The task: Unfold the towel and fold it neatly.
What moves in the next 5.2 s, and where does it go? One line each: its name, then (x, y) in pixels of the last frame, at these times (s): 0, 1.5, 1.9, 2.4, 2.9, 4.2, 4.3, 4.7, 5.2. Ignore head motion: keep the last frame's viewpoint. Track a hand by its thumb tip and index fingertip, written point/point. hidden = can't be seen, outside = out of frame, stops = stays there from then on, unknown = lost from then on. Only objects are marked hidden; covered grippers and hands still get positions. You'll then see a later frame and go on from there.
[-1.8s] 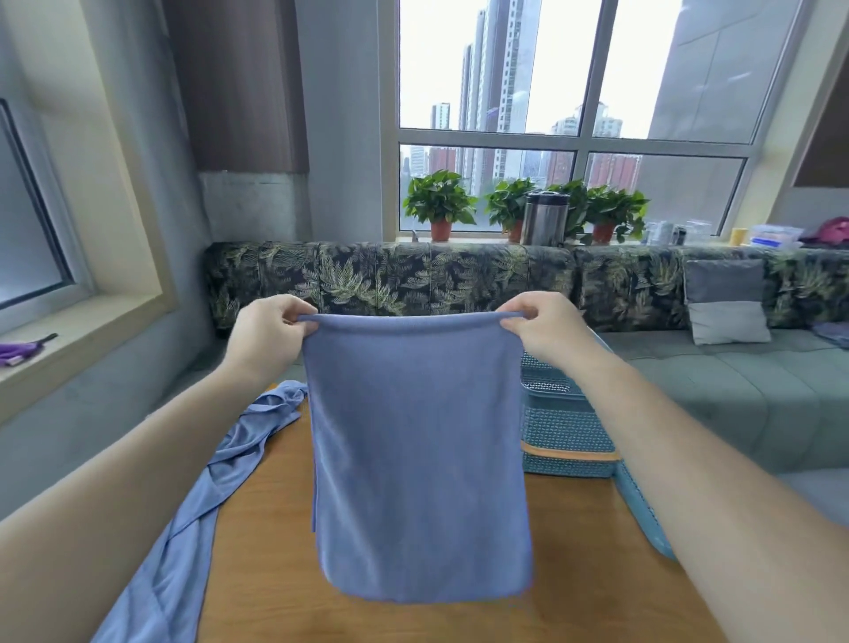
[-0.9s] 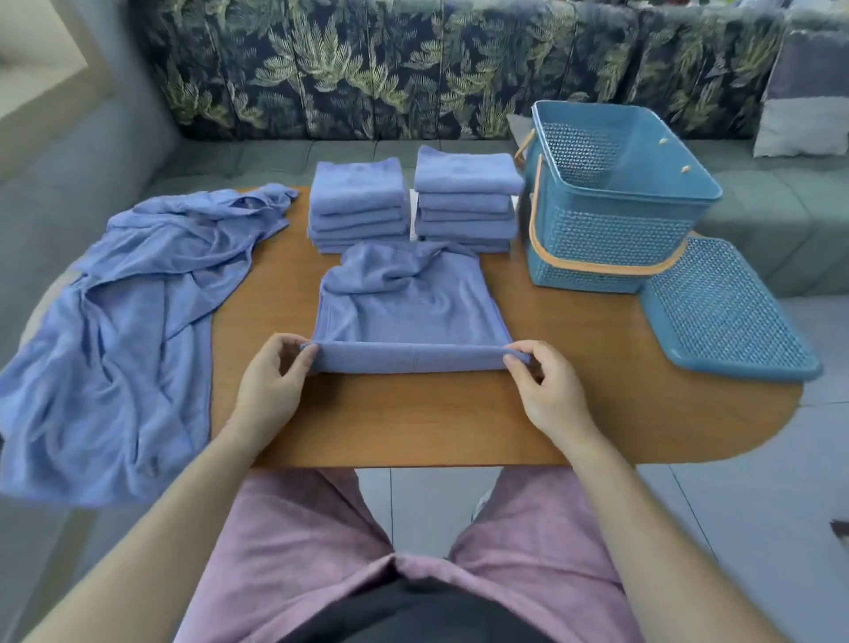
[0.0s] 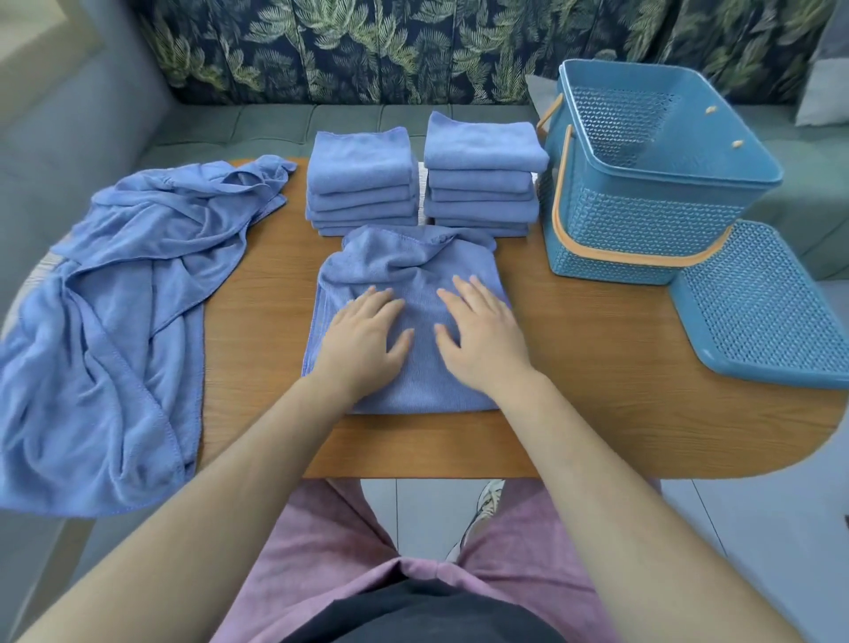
blue microfiber towel: (411, 318) (418, 371) (420, 369) (420, 377) (420, 375) (408, 239) (402, 209) (399, 133) (418, 272)
left hand: (410, 332)/(399, 309) (337, 267)/(328, 263) (337, 264)/(334, 259) (333, 266)/(336, 257) (330, 263)/(330, 263) (257, 78)/(244, 91) (236, 37)/(215, 49) outside (228, 67)/(217, 71)
right hand: (439, 327)/(444, 294) (488, 283)/(492, 276) (500, 273)/(496, 268) (501, 271)/(497, 266) (505, 264)/(499, 261) (567, 92)/(555, 86) (585, 49)/(569, 47) outside (626, 72)/(609, 75)

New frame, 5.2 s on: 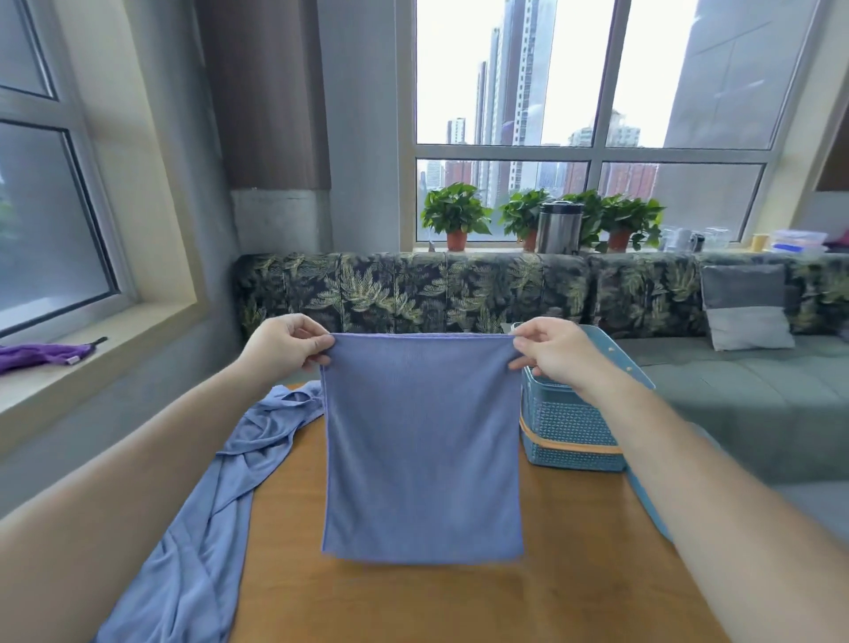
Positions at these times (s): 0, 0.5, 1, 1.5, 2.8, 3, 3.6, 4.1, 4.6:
blue microfiber towel: (422, 448) (424, 430) (422, 533) (427, 503) (424, 506) (426, 506) (432, 496) (441, 499) (440, 503)
left hand: (329, 344)/(324, 346) (328, 420)/(323, 422) (324, 509)/(326, 506) (358, 467)/(365, 456) (388, 489)/(380, 463) (389, 489)/(380, 462) (410, 487)/(393, 495) (434, 523)/(437, 491) (431, 585)/(440, 537)
right hand: (521, 342)/(513, 343) (522, 409)/(514, 408) (527, 514)/(508, 521) (502, 476)/(492, 465) (465, 489)/(480, 467) (467, 489)/(483, 470) (448, 513)/(441, 497) (455, 535)/(459, 501) (461, 576)/(456, 532)

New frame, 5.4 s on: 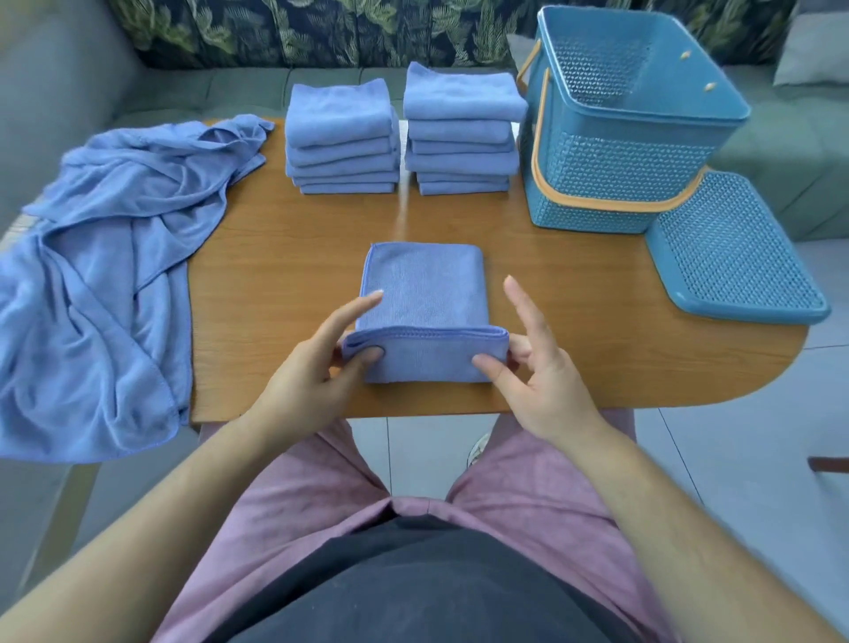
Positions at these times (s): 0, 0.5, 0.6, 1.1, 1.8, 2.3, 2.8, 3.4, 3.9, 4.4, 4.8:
blue microfiber towel: (424, 312) (426, 284) (424, 282) (420, 282) (425, 284) (396, 263) (328, 52) (336, 87) (327, 82) (338, 96) (338, 96)
blue towel with Yoga Fitness logo: (119, 272) (119, 272) (119, 272) (119, 272) (119, 272) (119, 272) (119, 272) (119, 272) (119, 272) (133, 290) (131, 299)
left hand: (376, 349)/(380, 298) (392, 268)/(382, 234) (397, 276)/(387, 245) (392, 265)/(382, 231) (406, 286)/(394, 253) (357, 275)/(355, 241) (289, 54)/(283, 22) (330, 96)/(332, 87) (315, 93)/(322, 89) (103, 231)/(101, 212) (99, 233)/(120, 246)
right hand: (479, 359)/(503, 285) (476, 261)/(462, 254) (468, 261)/(458, 247) (450, 266)/(459, 232) (446, 287)/(453, 259) (437, 279)/(421, 243) (376, 69)/(367, 43) (342, 102)/(340, 75) (329, 95)/(327, 75) (138, 223)/(126, 200) (131, 227)/(136, 219)

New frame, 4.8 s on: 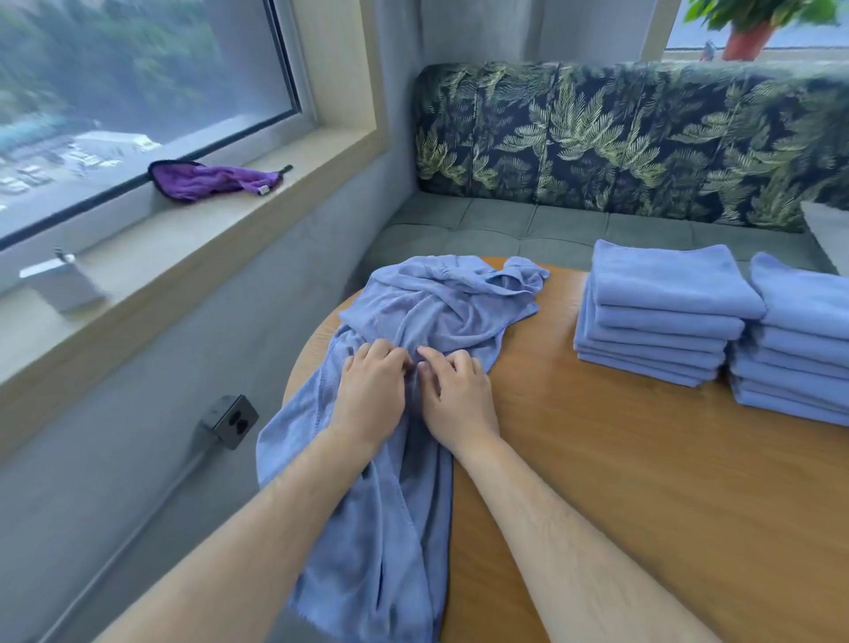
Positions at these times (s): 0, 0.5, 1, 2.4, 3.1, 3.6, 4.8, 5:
blue towel with Yoga Fitness logo: (398, 431) (417, 415) (579, 526) (661, 611) (683, 618) outside outside outside
left hand: (402, 365)/(405, 374) (482, 418)/(489, 412) (576, 480)/(557, 456) (630, 482)/(613, 480) (671, 455)/(644, 455) (744, 184)/(687, 218) (758, 194)/(745, 222) (831, 134)/(818, 158)
right hand: (425, 365)/(423, 349) (486, 387)/(479, 375) (746, 525)/(727, 504) outside outside outside outside outside

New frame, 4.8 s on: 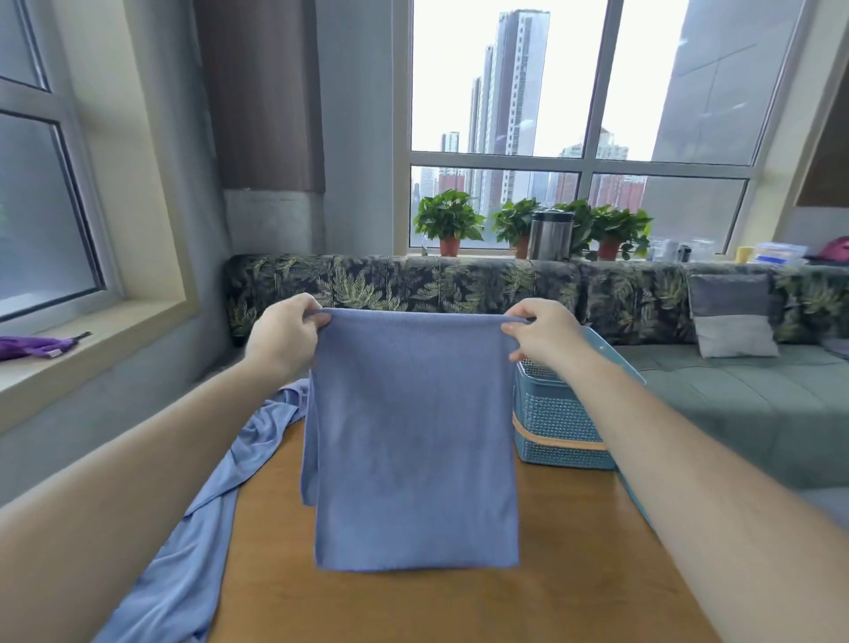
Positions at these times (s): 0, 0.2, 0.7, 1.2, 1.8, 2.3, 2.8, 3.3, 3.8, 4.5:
blue towel with Yoga Fitness logo: (415, 437) (414, 368) (413, 501) (415, 506) (416, 515) (424, 564) (421, 538) (425, 549) (426, 539) (421, 538)
left hand: (323, 313)/(322, 324) (327, 293)/(326, 300) (343, 544)/(334, 558) (344, 571)/(349, 563) (421, 572)/(413, 532) (407, 472)/(403, 462) (373, 466)/(370, 462) (367, 455)/(366, 455) (364, 449)/(365, 447) (361, 440)/(355, 440)
right hand: (507, 323)/(504, 326) (514, 298)/(507, 296) (511, 565)/(504, 567) (493, 565)/(497, 551) (451, 590)/(461, 563) (457, 488)/(450, 467) (484, 448)/(485, 457) (488, 459)/(484, 452) (489, 446)/(487, 445) (488, 442)/(493, 444)

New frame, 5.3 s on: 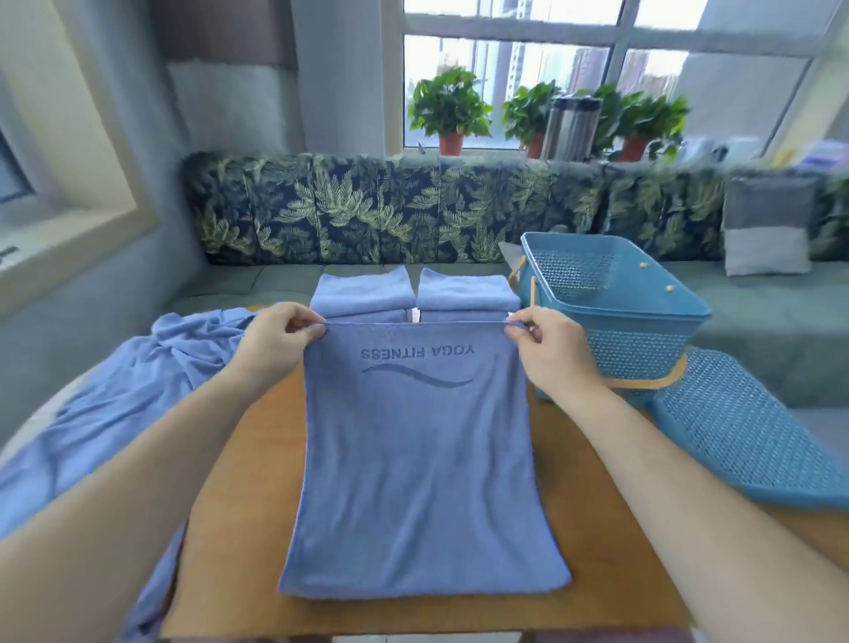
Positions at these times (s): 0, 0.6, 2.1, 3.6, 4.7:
blue towel with Yoga Fitness logo: (422, 457) (422, 306) (424, 472) (418, 459) (405, 464)
left hand: (322, 327)/(322, 326) (282, 249)/(289, 247) (336, 426)/(340, 426) (339, 406)/(324, 395) (359, 434)/(361, 401)
right hand: (512, 329)/(505, 328) (552, 277)/(547, 281) (506, 410)/(513, 428) (504, 417)/(505, 407) (450, 447)/(451, 406)

